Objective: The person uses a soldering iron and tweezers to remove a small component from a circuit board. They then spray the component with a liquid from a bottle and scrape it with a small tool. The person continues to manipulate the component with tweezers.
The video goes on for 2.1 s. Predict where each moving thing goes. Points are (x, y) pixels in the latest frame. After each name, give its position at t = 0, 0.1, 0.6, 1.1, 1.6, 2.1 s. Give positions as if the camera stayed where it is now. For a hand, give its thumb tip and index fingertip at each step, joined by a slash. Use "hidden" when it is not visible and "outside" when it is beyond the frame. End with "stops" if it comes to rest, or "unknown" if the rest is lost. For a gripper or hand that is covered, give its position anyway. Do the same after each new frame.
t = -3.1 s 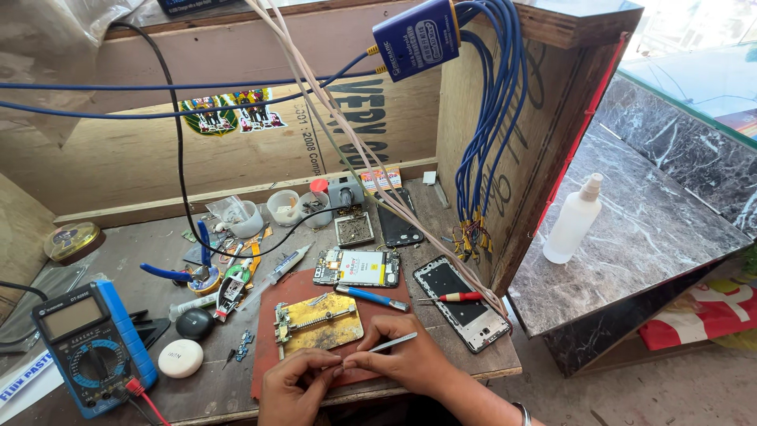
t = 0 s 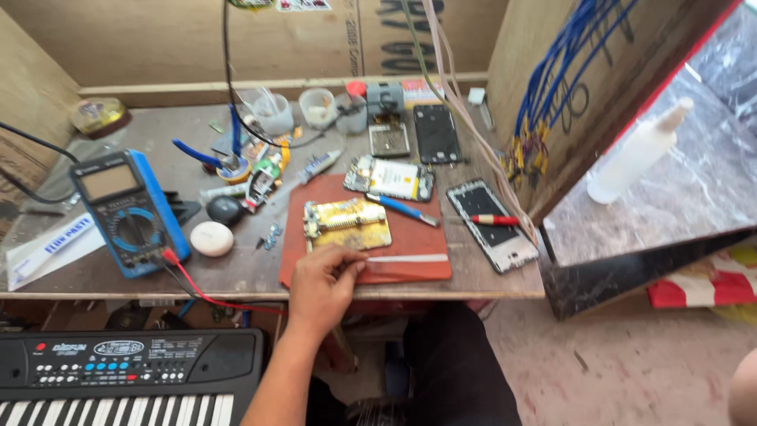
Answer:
metal tweezers: (405, 258) (404, 257) (403, 252) (406, 237) (414, 240) (419, 221)
tiny electronic component: hidden hidden hidden (362, 257) (362, 249) (376, 238)
left hand: (360, 263)/(361, 257) (358, 262)/(360, 257) (357, 262)/(359, 255) (359, 263)/(360, 255) (360, 256)/(363, 241) (368, 242)/(364, 234)

